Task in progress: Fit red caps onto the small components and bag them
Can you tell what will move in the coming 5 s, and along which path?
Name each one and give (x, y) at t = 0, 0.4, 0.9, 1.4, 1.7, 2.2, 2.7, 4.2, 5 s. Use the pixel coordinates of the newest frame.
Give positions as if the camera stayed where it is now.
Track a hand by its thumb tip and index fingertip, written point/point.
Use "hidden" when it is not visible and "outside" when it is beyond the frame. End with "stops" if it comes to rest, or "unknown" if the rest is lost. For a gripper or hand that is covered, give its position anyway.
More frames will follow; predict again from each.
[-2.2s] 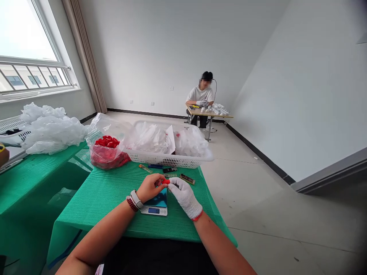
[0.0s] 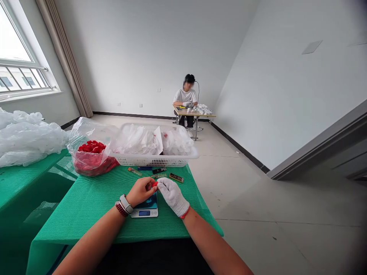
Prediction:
red plastic elbow cap: (155, 184) (156, 182) (154, 184) (153, 179) (151, 180) (151, 178) (146, 175) (157, 193) (145, 183)
small translucent plastic bag: hidden hidden hidden hidden hidden hidden hidden (157, 156) (175, 189)
left hand: (157, 187)/(154, 188) (156, 183)/(155, 187) (158, 186)/(154, 187) (156, 180)/(155, 183) (156, 182)/(153, 182) (155, 179)/(153, 185) (151, 178)/(149, 177) (159, 192)/(158, 189) (146, 188)/(150, 182)
right hand: (159, 183)/(156, 186) (158, 184)/(155, 186) (157, 185)/(154, 186) (158, 184)/(160, 185) (156, 186)/(152, 180) (156, 187)/(152, 190) (155, 177)/(153, 181) (182, 140)/(191, 154) (201, 180)/(207, 195)

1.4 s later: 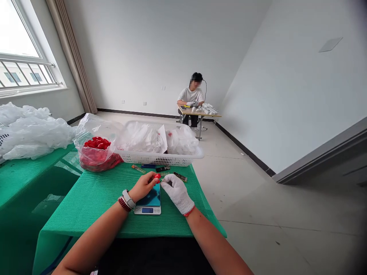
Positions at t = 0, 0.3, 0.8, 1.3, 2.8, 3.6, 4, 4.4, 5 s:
red plastic elbow cap: (157, 176) (155, 178) (155, 176) (150, 173) (162, 191) (151, 181) (149, 186) (155, 196) (163, 193)
small translucent plastic bag: hidden hidden hidden hidden (163, 154) (182, 188) (180, 195) (179, 198) (176, 202)
left hand: (160, 178)/(159, 181) (160, 180)/(157, 179) (159, 177)/(156, 183) (156, 176)/(153, 175) (164, 190)/(163, 187) (152, 186)/(156, 179) (151, 191)/(155, 184) (155, 199)/(161, 194) (164, 197)/(165, 192)
right hand: (162, 182)/(163, 183) (160, 184)/(156, 178) (160, 185)/(156, 188) (159, 175)/(157, 179) (190, 139)/(198, 153) (209, 180)/(215, 196) (210, 183)/(216, 199) (206, 185)/(212, 199) (197, 190)/(207, 205)

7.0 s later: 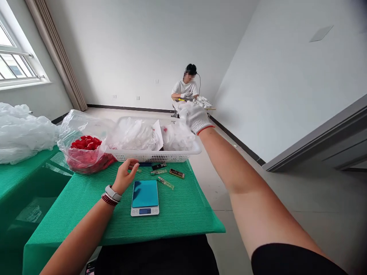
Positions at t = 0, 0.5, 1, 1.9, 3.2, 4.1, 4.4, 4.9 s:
left hand: (137, 164)/(138, 163) (141, 169)/(142, 170) (135, 166)/(138, 170) (133, 164)/(135, 170) (127, 163)/(128, 171) (134, 168)/(133, 172) (135, 167)/(133, 172) (148, 186)/(146, 183)

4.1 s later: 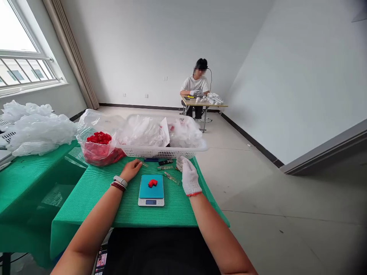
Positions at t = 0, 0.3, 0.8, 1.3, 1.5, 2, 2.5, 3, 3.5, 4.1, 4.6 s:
red plastic elbow cap: (153, 183) (153, 183) (152, 182) (151, 179) (150, 173) (147, 169) stops
black and gold lighter: (184, 171) (184, 171) (184, 171) (181, 168) (180, 167) (177, 168) (176, 169) (176, 169) (179, 160) stops
left hand: (142, 162)/(142, 166) (143, 161)/(142, 166) (156, 179)/(153, 176) (156, 182)/(156, 179) (154, 176)/(154, 172) (152, 171)/(149, 167) stops
right hand: (183, 159)/(178, 156) (175, 162)/(170, 161) (165, 175)/(169, 172) (178, 162)/(176, 162) (178, 168)/(181, 165) (177, 170)/(181, 168) (177, 170)/(180, 170) (177, 172)/(178, 168) (177, 161)/(176, 158) (179, 160)/(175, 162) (177, 161)/(172, 159)

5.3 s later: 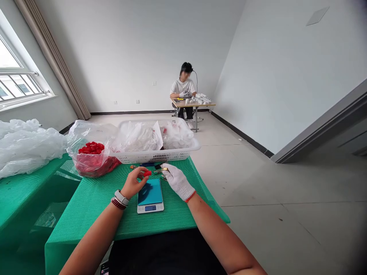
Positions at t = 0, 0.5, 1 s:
black and gold lighter: (165, 170) (159, 173) (159, 175)
right hand: (165, 170)/(161, 166) (159, 176)/(158, 163) (158, 177)/(157, 164)

